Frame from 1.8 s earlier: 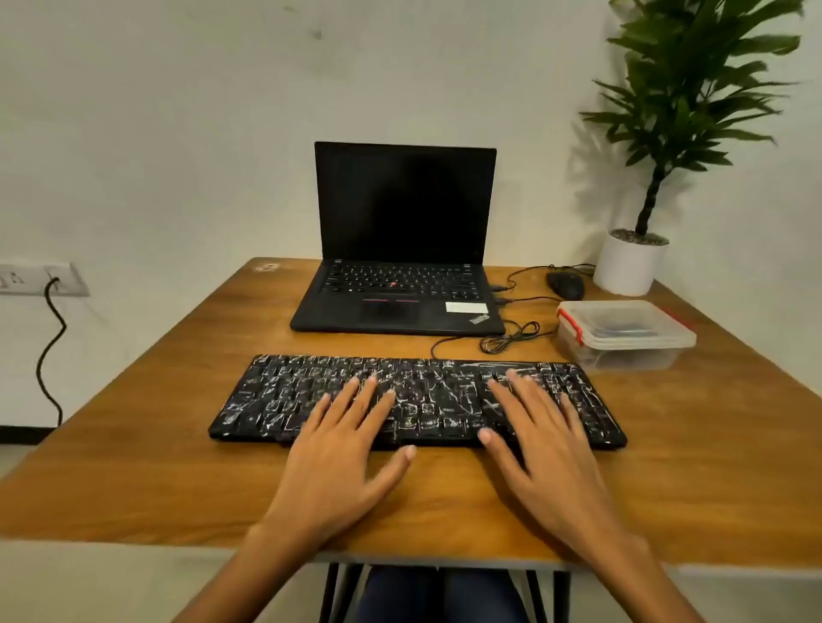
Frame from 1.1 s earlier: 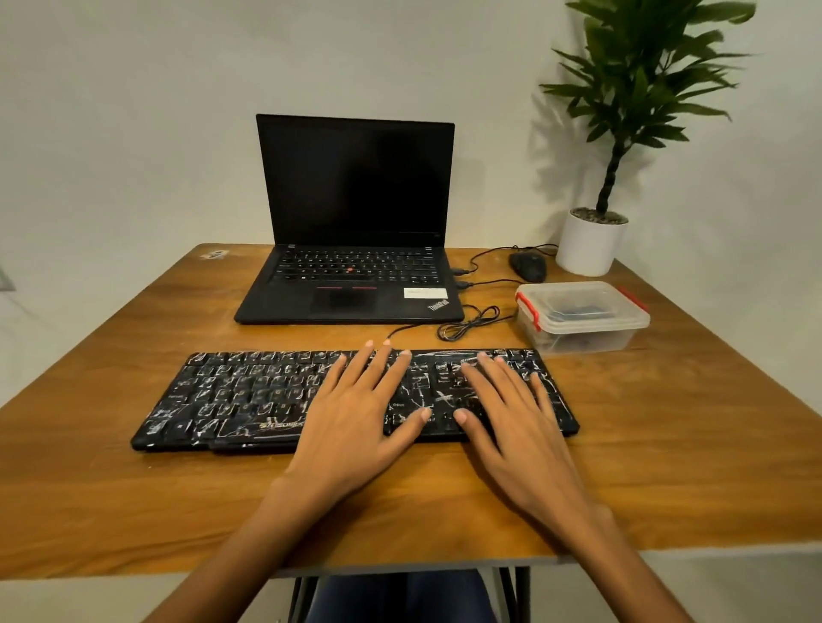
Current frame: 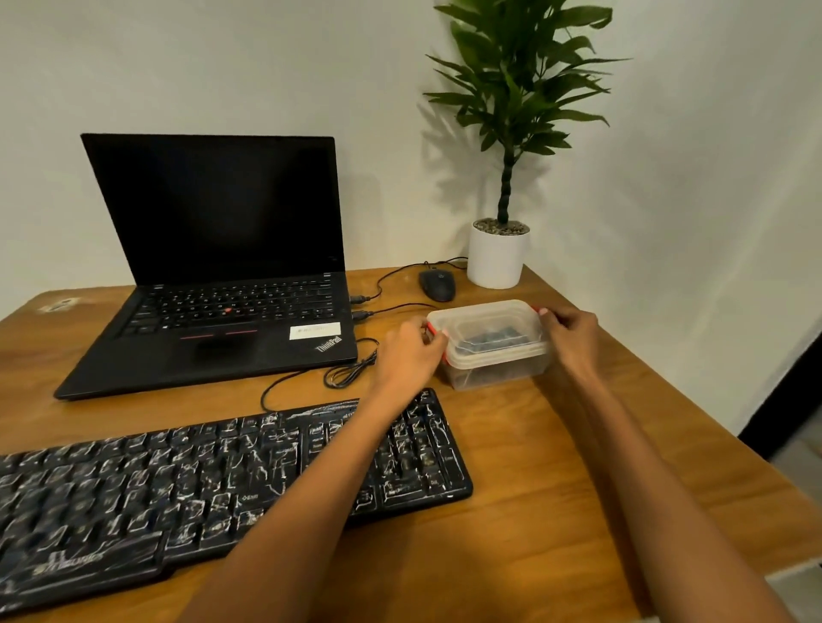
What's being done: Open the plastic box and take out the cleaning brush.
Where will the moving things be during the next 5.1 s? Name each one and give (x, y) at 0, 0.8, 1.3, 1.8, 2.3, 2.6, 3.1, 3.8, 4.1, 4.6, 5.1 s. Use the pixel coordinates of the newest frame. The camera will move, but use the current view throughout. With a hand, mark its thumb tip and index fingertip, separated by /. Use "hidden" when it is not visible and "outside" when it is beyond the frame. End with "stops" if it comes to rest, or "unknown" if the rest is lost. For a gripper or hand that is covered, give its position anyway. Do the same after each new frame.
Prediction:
translucent plastic lid: (488, 329) (497, 333) (503, 333) (511, 322) (531, 350) (558, 403) (554, 427) (537, 425) stops
black cleaning brush: (491, 340) (491, 340) (491, 340) (491, 340) (491, 340) (491, 340) (491, 340) (509, 346) (507, 346) (505, 319) (365, 314)
left hand: (444, 326)/(436, 318) (431, 347)/(425, 340) (443, 344)/(460, 352) (453, 335)/(470, 336) (471, 355)/(471, 339) (483, 423)/(491, 414) (489, 425)/(506, 415) (500, 352)/(488, 328) (498, 355)/(486, 339) (490, 337)/(487, 304) (352, 301)/(348, 277)
right hand: (540, 310)/(535, 308) (551, 337)/(544, 332) (557, 320)/(544, 319) (572, 301)/(557, 298) (615, 319)/(598, 325) (606, 375)/(605, 372) (616, 394)/(612, 386) (525, 323)/(533, 321) (522, 317)/(530, 317) (503, 320)/(520, 302) (369, 309)/(383, 317)

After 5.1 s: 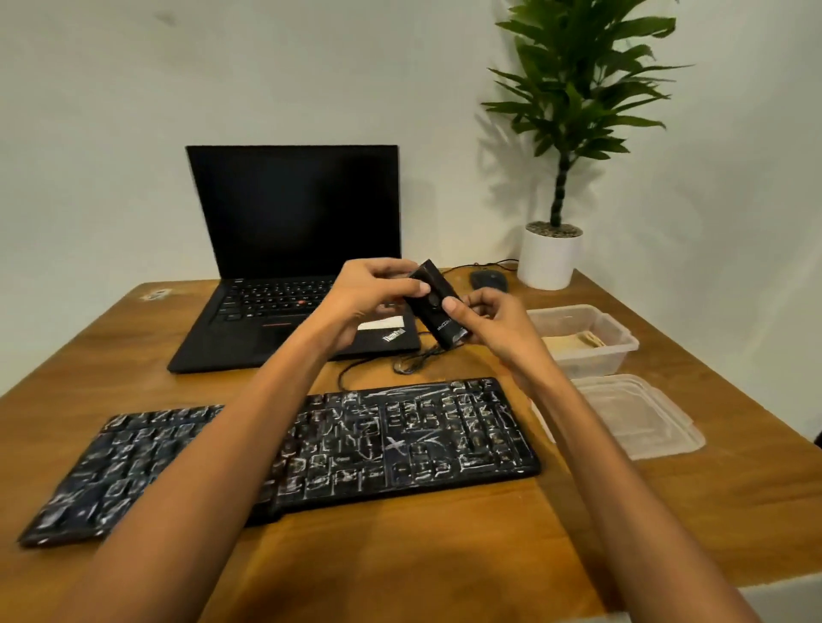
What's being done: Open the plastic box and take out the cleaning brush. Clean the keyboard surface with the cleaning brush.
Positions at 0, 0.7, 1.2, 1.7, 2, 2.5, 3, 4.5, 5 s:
black cleaning brush: (438, 304) (308, 373) (312, 371) (308, 369) (300, 358) (188, 345) (115, 380) (100, 375) (69, 390)
left hand: (427, 292)/(421, 271) (305, 355)/(314, 343) (303, 355)/(317, 346) (303, 350)/(316, 340) (279, 352)/(291, 344) (141, 386)/(155, 360) (72, 451)/(95, 429) (77, 450)/(117, 419) (80, 451)/(115, 427)
right hand: (442, 300)/(453, 308) (304, 362)/(301, 364) (310, 352)/(305, 357) (303, 341)/(302, 356) (291, 363)/(302, 341) (195, 333)/(205, 327) (92, 349)/(112, 350) (66, 365)/(104, 359) (35, 399)/(58, 386)

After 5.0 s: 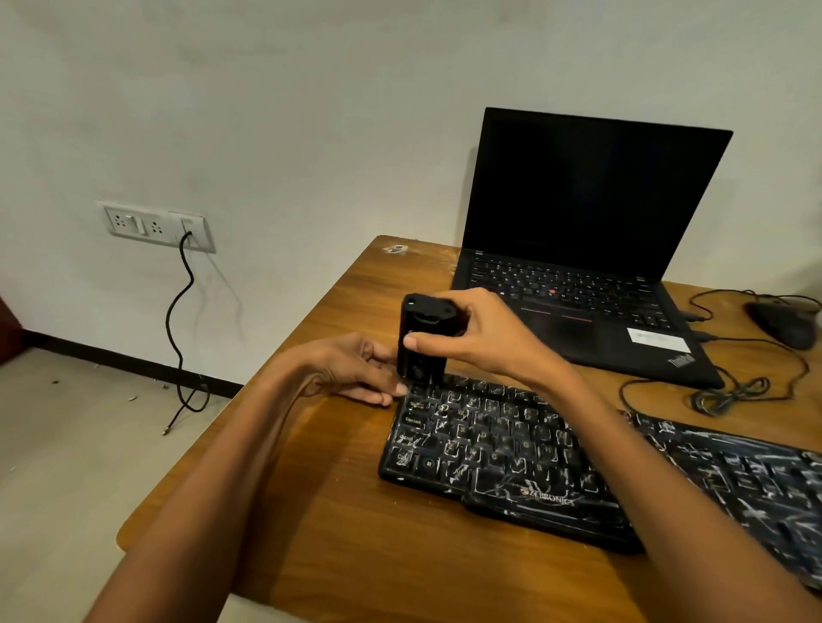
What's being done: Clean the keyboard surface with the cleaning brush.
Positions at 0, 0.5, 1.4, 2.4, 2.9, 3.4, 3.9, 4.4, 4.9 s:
black cleaning brush: (428, 340) (459, 341) (477, 324) (497, 357) (455, 348) (460, 374) (465, 354) (428, 396) (476, 409)
left hand: (399, 394)/(418, 378) (397, 393)/(418, 371) (421, 378)/(429, 374) (422, 377)/(430, 374) (413, 380)/(424, 378) (418, 380)/(433, 379) (418, 390)/(433, 376) (403, 390)/(419, 387) (411, 407)/(419, 379)
right hand: (406, 342)/(416, 333) (438, 343)/(441, 323) (457, 316)/(463, 309) (473, 353)/(473, 336) (430, 354)/(427, 317) (444, 364)/(447, 339) (442, 342)/(447, 320) (409, 396)/(409, 360) (447, 406)/(449, 376)

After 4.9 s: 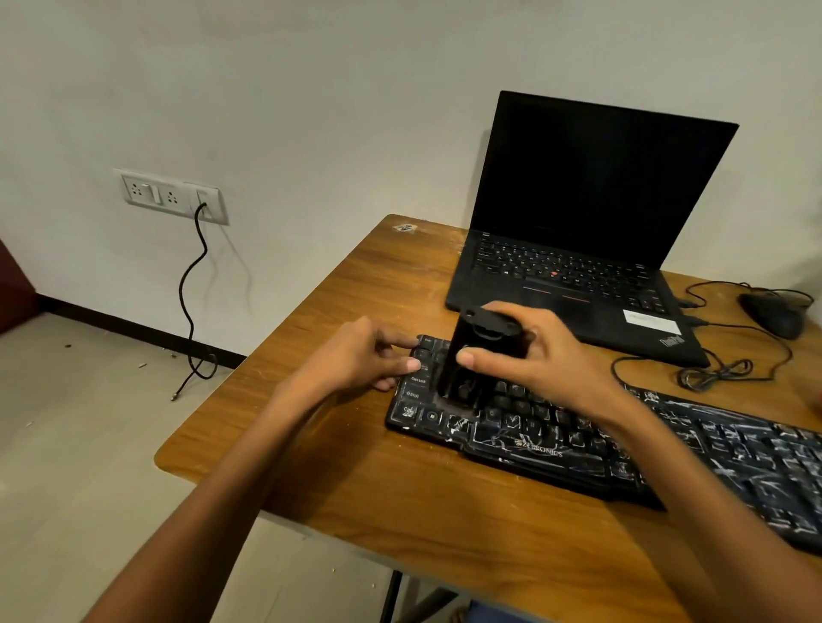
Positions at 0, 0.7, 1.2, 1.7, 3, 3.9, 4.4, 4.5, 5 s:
black cleaning brush: (478, 360) (460, 356) (479, 362) (497, 358) (466, 381) (541, 383) (557, 340) (545, 359) (560, 307)
left hand: (417, 366)/(425, 343) (411, 368)/(423, 357) (426, 366)/(434, 349) (421, 380)/(429, 355) (417, 385)/(431, 366) (480, 418)/(493, 356) (482, 427)/(494, 359) (479, 422)/(493, 358) (497, 430)/(497, 351)
right hand: (453, 355)/(455, 331) (433, 349)/(430, 320) (457, 359)/(460, 345) (481, 341)/(487, 332) (437, 383)/(437, 358) (519, 373)/(521, 357) (555, 321)/(549, 313) (540, 341)/(534, 333) (547, 294)/(557, 275)

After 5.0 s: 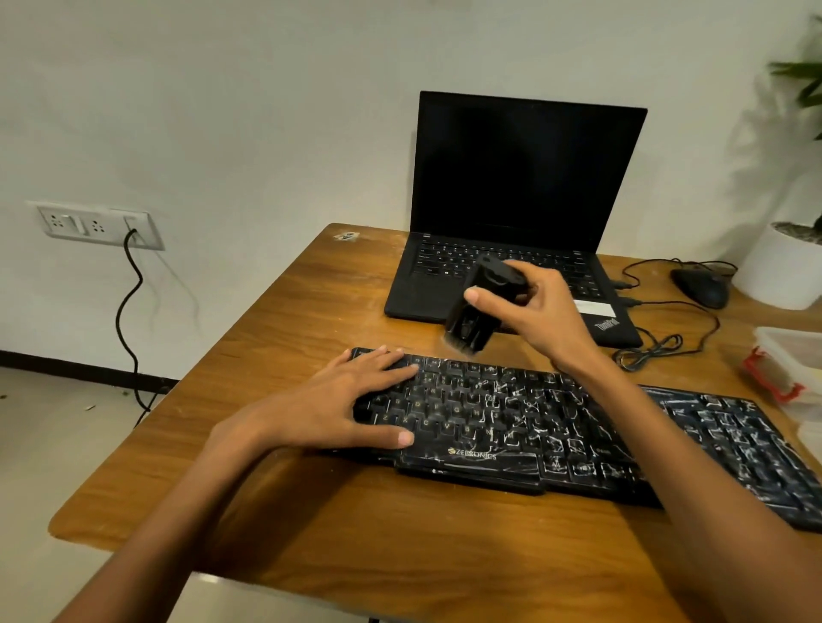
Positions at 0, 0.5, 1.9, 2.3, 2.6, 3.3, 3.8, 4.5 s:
black cleaning brush: (483, 306) (452, 322) (462, 365) (453, 322) (455, 322) (469, 347) (486, 379) (479, 405)
left hand: (425, 441)/(428, 357) (426, 415)/(420, 332) (422, 422)/(416, 339) (423, 435)/(416, 341) (424, 435)/(416, 343) (422, 429)/(418, 343) (409, 399)/(415, 345) (416, 401)/(418, 346)
right hand: (469, 294)/(477, 274) (436, 321)/(436, 306) (437, 360)/(435, 343) (431, 316)/(434, 302) (433, 314)/(438, 303) (448, 340)/(451, 321) (450, 372)/(458, 356) (446, 395)/(442, 367)

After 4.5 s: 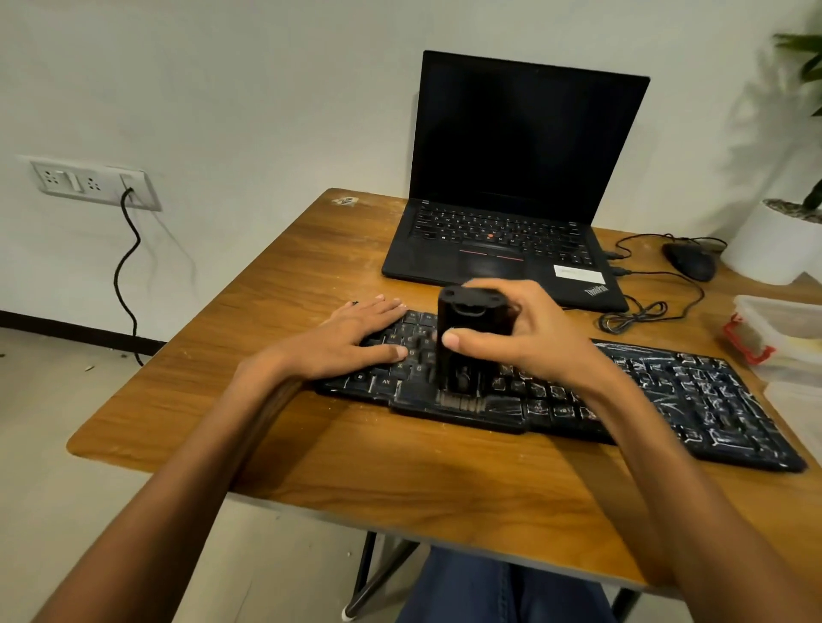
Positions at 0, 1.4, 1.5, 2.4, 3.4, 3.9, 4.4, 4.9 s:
black cleaning brush: (469, 343) (533, 366) (547, 347) (447, 360) (510, 305) (499, 297) (539, 272) (500, 301)
left hand: (410, 350)/(414, 302) (456, 363)/(448, 306) (451, 360)/(449, 305) (438, 358)/(444, 350) (464, 381)/(456, 307) (465, 377)/(457, 303) (466, 377)/(462, 311) (467, 376)/(470, 311)
right hand: (438, 333)/(436, 308) (524, 359)/(514, 335) (524, 337)/(528, 313) (424, 369)/(420, 350) (486, 296)/(489, 285) (481, 286)/(486, 280) (519, 262)/(524, 251) (484, 305)/(482, 284)

